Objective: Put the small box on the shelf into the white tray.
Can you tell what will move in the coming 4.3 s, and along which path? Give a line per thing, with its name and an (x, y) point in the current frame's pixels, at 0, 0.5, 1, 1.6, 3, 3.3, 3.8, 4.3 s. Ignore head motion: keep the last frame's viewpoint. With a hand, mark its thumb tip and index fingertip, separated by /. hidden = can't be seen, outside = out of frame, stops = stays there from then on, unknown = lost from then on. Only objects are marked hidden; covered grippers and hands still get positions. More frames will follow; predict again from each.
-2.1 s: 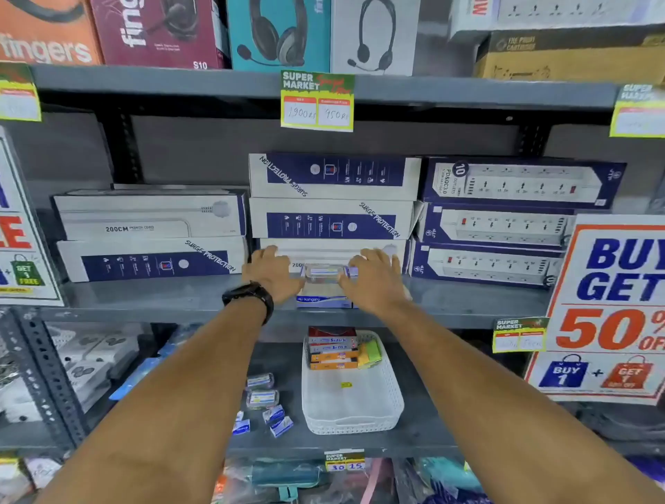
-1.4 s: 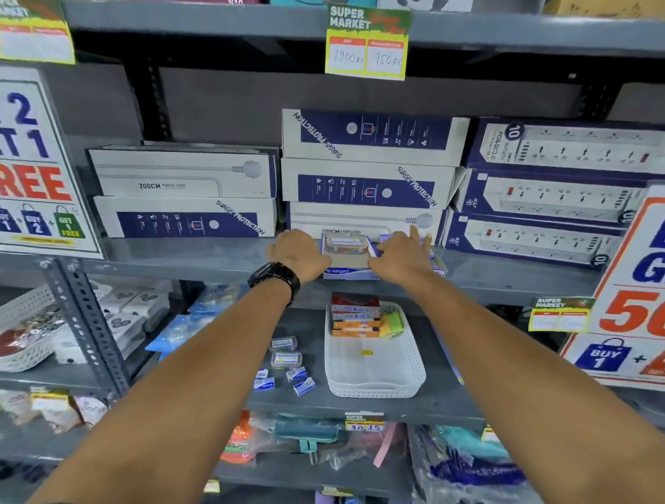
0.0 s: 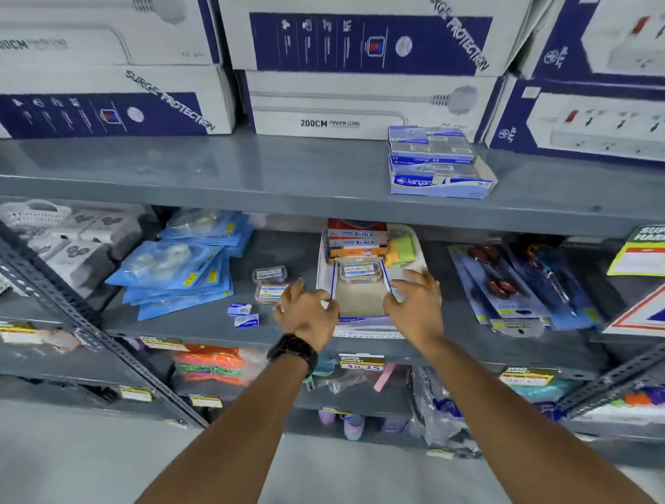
blue Kangaro carton of staple packs: (437, 164) (437, 164) (437, 164) (435, 159) (411, 302) (403, 292) (399, 292) (390, 291)
left hand: (336, 302)/(334, 302) (337, 303)/(322, 296) (368, 315)/(367, 274) (409, 151)/(392, 122) (375, 318)/(372, 331) (384, 302)/(377, 304) (374, 297)/(373, 301) (333, 312)/(315, 295)
right hand: (391, 297)/(391, 289) (373, 299)/(378, 297) (410, 313)/(413, 276) (490, 155)/(486, 145) (450, 313)/(443, 319) (440, 302)/(434, 304) (422, 294)/(419, 290) (388, 293)/(388, 279)

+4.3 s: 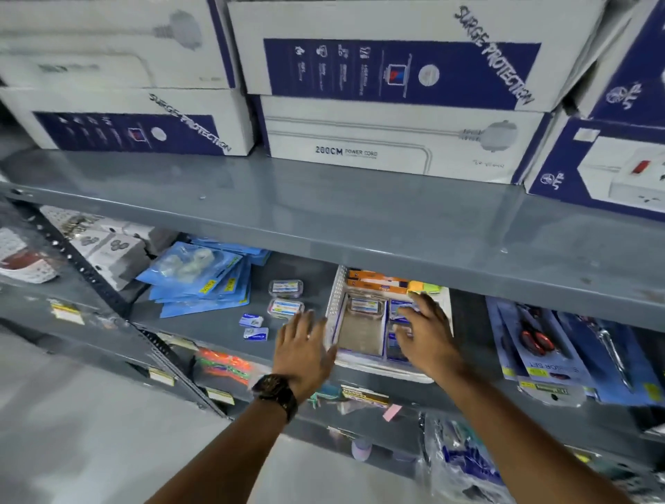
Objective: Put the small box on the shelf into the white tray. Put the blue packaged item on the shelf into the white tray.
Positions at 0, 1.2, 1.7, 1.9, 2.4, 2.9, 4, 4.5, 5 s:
small blue staple pack: (256, 334) (280, 321) (405, 339) (399, 340) (395, 339) stops
small blue staple pack: (297, 343) (297, 343) (297, 343) (297, 343) (297, 343) (295, 343) (399, 347) (395, 348) (391, 350)
left hand: (335, 342)/(322, 319) (261, 349)/(255, 318) stops
right hand: (398, 330)/(402, 314) (290, 334)/(292, 318) (421, 359)/(420, 342) (411, 351)/(412, 336) (380, 333)/(375, 308) (301, 342)/(295, 324) (402, 364)/(404, 347) (350, 333)/(347, 316) (295, 332)/(291, 311)

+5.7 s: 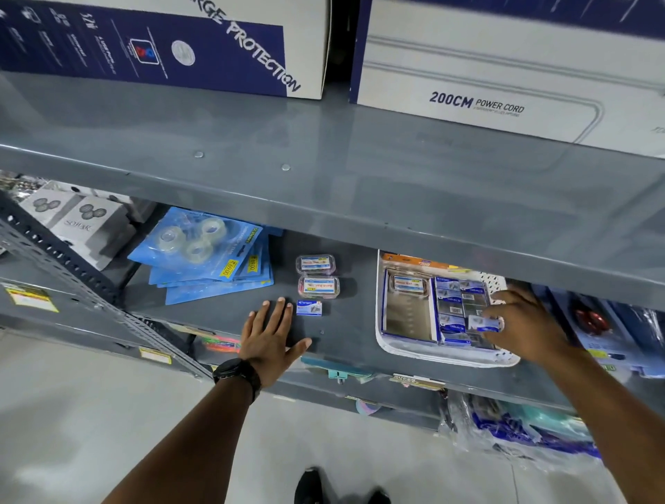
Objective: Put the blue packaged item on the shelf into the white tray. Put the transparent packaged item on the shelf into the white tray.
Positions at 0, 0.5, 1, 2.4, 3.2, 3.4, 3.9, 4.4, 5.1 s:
clear plastic case with pinkish rim: (318, 286) (318, 286) (318, 286) (318, 286) (371, 269) (413, 292) (411, 301) hidden hidden
clear plastic case with label: (315, 264) (315, 264) (315, 264) (315, 264) (315, 264) (315, 264) (315, 264) (311, 263) (416, 308)
right hand: (485, 340)/(485, 322) (451, 317)/(451, 298) (314, 315)/(315, 297) (413, 303)/(411, 283) (368, 285)/(380, 264) (411, 311)/(422, 287) (398, 309)/(412, 274) (312, 284)/(317, 254) (418, 332)/(420, 300)

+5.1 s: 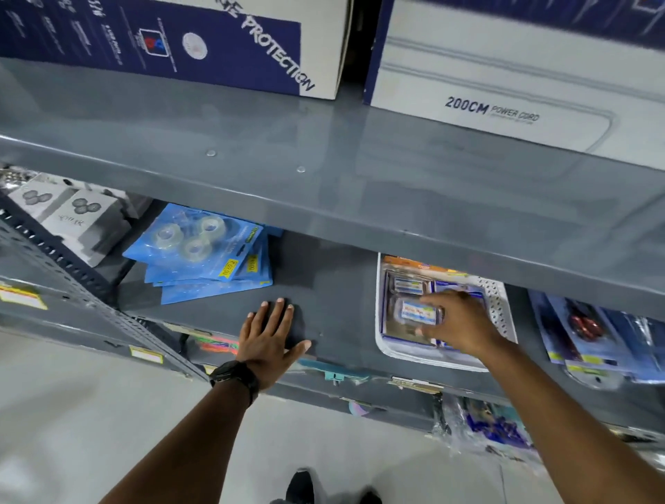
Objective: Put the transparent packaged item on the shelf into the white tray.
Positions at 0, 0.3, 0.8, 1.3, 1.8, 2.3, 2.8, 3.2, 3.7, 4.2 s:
open shallow cardboard box with one clear case: (406, 309) (406, 309) (437, 314) (440, 313) (443, 315) (426, 314) stops
blue Kangaro carton of staple packs: (462, 304) (462, 304) (478, 320) (480, 321) (479, 322) (473, 321) (472, 321) (465, 319) (472, 321) (472, 322)
clear plastic case with label: (418, 312) (412, 311) (420, 332) hidden hidden hidden hidden hidden hidden hidden
left hand: (306, 341)/(289, 305) (308, 341)/(289, 306) (408, 312)/(409, 295) (414, 330)/(417, 336) (415, 328)/(418, 331) (415, 333)/(421, 292) (416, 338)/(409, 302) (427, 349)/(422, 298) (408, 343)/(415, 306) (406, 339)/(418, 301)
right hand: (419, 336)/(421, 304) (414, 350)/(417, 308) (492, 339)/(490, 326) (474, 344)/(467, 345) (466, 345)/(464, 331) (429, 328)/(417, 292) (440, 323)/(441, 283) (462, 349)/(458, 302) (480, 349)/(454, 329) (475, 355)/(454, 331)

